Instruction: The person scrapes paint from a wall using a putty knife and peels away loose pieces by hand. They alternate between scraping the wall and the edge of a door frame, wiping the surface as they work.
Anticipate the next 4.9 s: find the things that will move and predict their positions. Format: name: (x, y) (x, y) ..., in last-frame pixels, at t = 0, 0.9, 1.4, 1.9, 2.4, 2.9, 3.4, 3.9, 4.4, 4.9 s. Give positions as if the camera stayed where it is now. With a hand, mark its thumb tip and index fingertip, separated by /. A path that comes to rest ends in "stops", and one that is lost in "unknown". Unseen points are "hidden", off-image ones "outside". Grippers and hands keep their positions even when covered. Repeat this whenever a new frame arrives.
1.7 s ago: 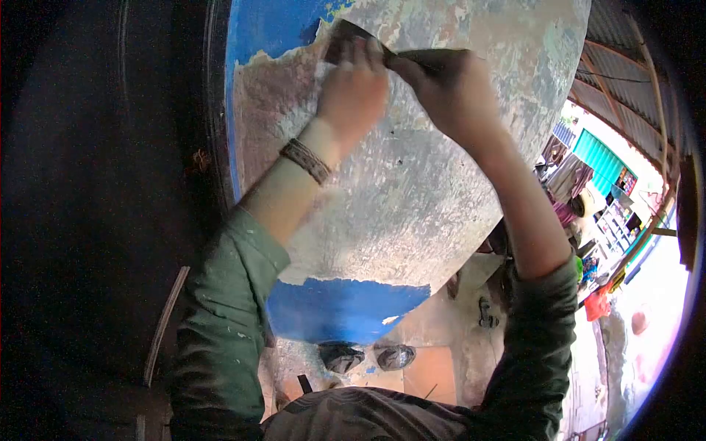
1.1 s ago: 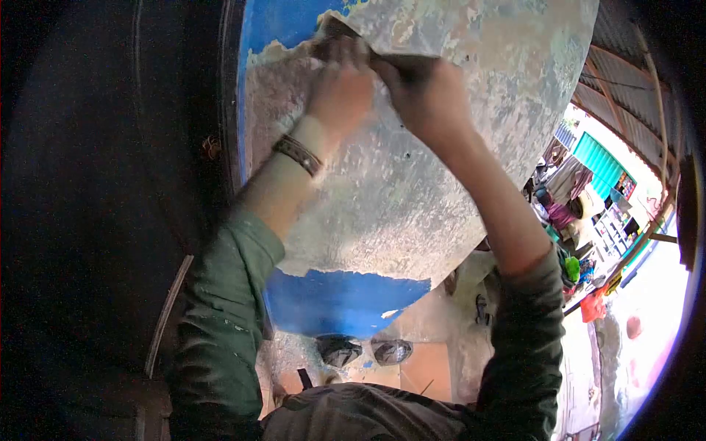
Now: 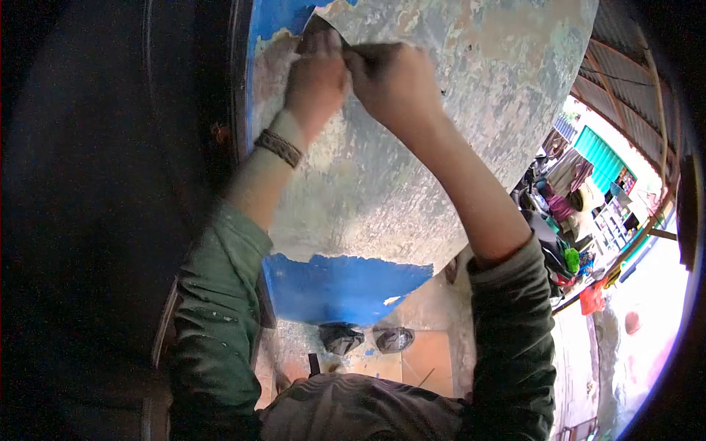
metal putty knife: (340, 43) (309, 38) (317, 41) (339, 56) (290, 86) (280, 67) (282, 64) (282, 60) (372, 114) (388, 62)
left hand: (345, 70)/(330, 33) (314, 63)/(304, 37) (322, 60)/(309, 34) (339, 93)/(323, 70) (293, 110)/(290, 80) (289, 89)/(287, 55) (288, 84)/(290, 58) (294, 76)/(295, 54) (328, 41)/(335, 13) (403, 85)/(416, 62)
right hand: (353, 57)/(356, 62) (320, 49)/(324, 45) (333, 47)/(336, 48) (357, 62)/(354, 57) (296, 125)/(287, 113) (263, 119)/(264, 115) (261, 116)/(263, 110) (273, 109)/(264, 113) (369, 148)/(377, 135) (397, 98)/(390, 83)

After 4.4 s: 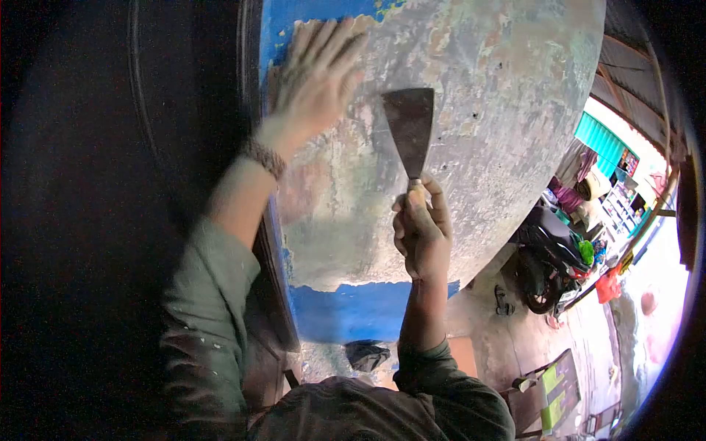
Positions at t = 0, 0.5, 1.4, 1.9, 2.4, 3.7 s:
metal putty knife: (411, 149) (433, 93) (463, 41) (478, 15) (480, 12) outside
left hand: (356, 65)/(362, 32) (456, 123)/(464, 94) (496, 52)/(483, 55) (490, 8)/(477, 11) (499, 12)/(496, 7) outside
right hand: (413, 190)/(416, 171) (444, 134)/(430, 114) (502, 77)/(482, 54) (510, 39)/(488, 36) (528, 35)/(509, 38) outside

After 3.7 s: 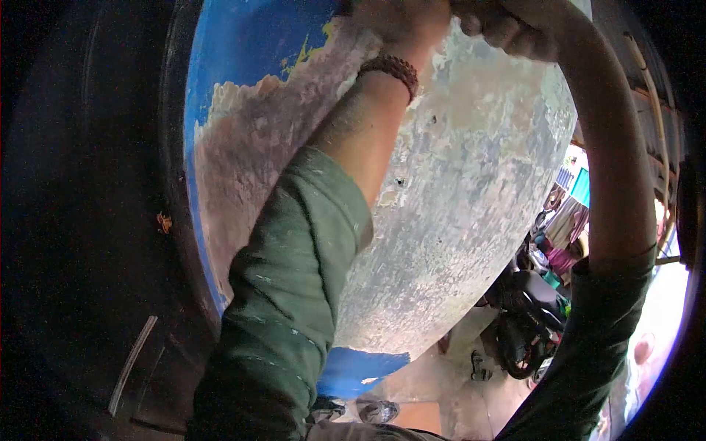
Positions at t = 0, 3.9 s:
metal putty knife: (370, 7) outside
left hand: outside (242, 157)/(237, 89)
right hand: outside/(467, 15) outside

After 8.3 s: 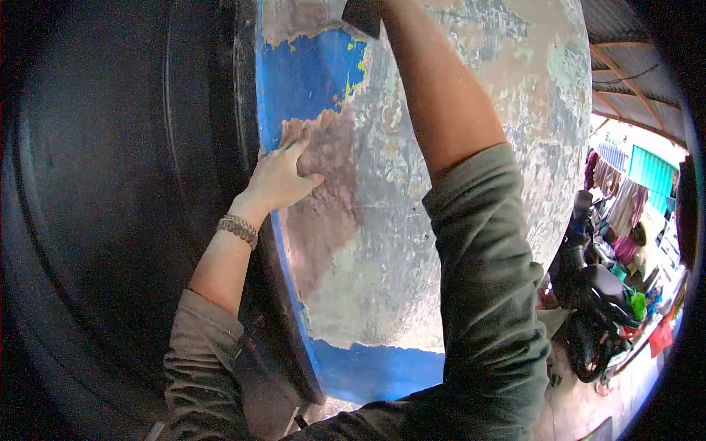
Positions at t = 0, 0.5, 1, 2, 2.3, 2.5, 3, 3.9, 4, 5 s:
metal putty knife: hidden hidden (387, 18) (393, 34) (393, 40) (393, 54) (392, 275) (399, 127) (393, 121) (380, 108)

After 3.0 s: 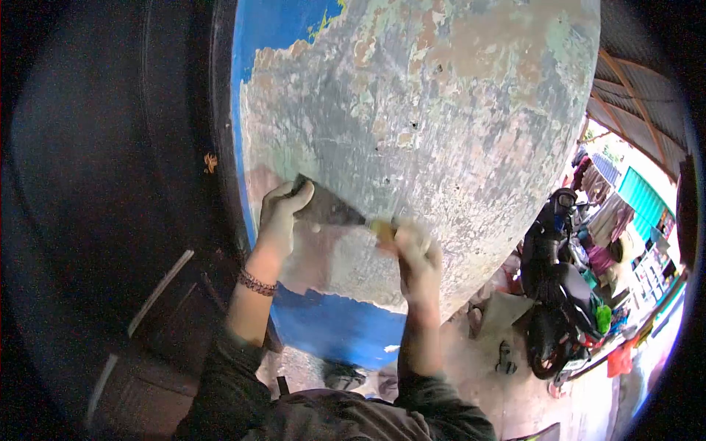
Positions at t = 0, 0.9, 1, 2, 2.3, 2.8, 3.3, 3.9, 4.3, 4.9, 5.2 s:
metal putty knife: (342, 213) (364, 56) (359, 50) (347, 35) (350, 14) (355, 13) (366, 5) outside (350, 2) (343, 34) (336, 54)
left hand: (313, 181)/(319, 185) (392, 81)/(407, 58) (389, 66)/(403, 40) (376, 50)/(378, 44) (372, 26)/(380, 17) (384, 22)/(390, 11) (397, 8)/outside (374, 3)/outside outside (371, 55)/(374, 48) (355, 73)/(361, 66)
right hand: (403, 235)/(400, 217) (381, 80)/(367, 76) (378, 71)/(361, 73) (358, 44)/(344, 53) (350, 25)/(340, 33) (361, 20)/(352, 28) (368, 10)/(357, 16) (359, 1)/(348, 5) (351, 12)/(338, 18) (350, 51)/(337, 64) (338, 75)/(327, 83)

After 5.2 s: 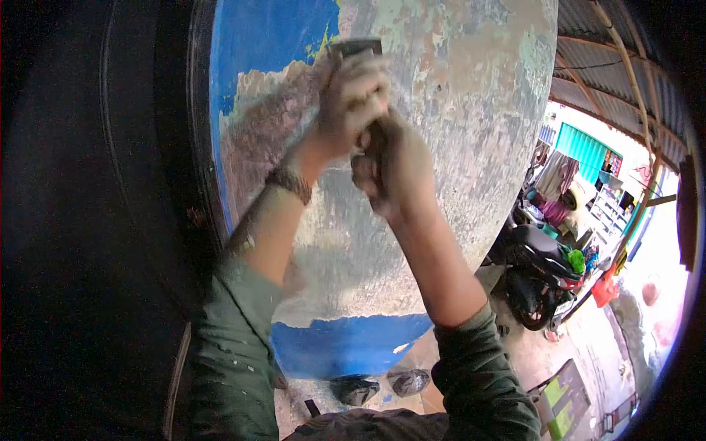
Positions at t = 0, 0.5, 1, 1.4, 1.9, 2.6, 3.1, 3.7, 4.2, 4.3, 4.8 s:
metal putty knife: (363, 79) (366, 75) (372, 72) (377, 61) (374, 52) (365, 45) (371, 30) (381, 9) (371, 22) outside (368, 20)
left hand: (379, 100)/(378, 90) (388, 95)/(381, 87) (393, 86)/(387, 80) (409, 68)/(399, 66) (402, 47)/(396, 53) (396, 48)/(390, 59) (406, 27)/(384, 33) (389, 8)/(381, 11) (410, 27)/(392, 33) (401, 1)/(384, 6) (405, 23)/(387, 28)
right hand: (377, 104)/(367, 113) (379, 99)/(366, 97) (394, 95)/(387, 105) (406, 81)/(394, 94) (402, 70)/(396, 91) (387, 66)/(379, 85) (391, 45)/(384, 56) (391, 18)/(388, 24) (400, 41)/(394, 51) (393, 17)/(391, 28) (389, 44)/(383, 53)

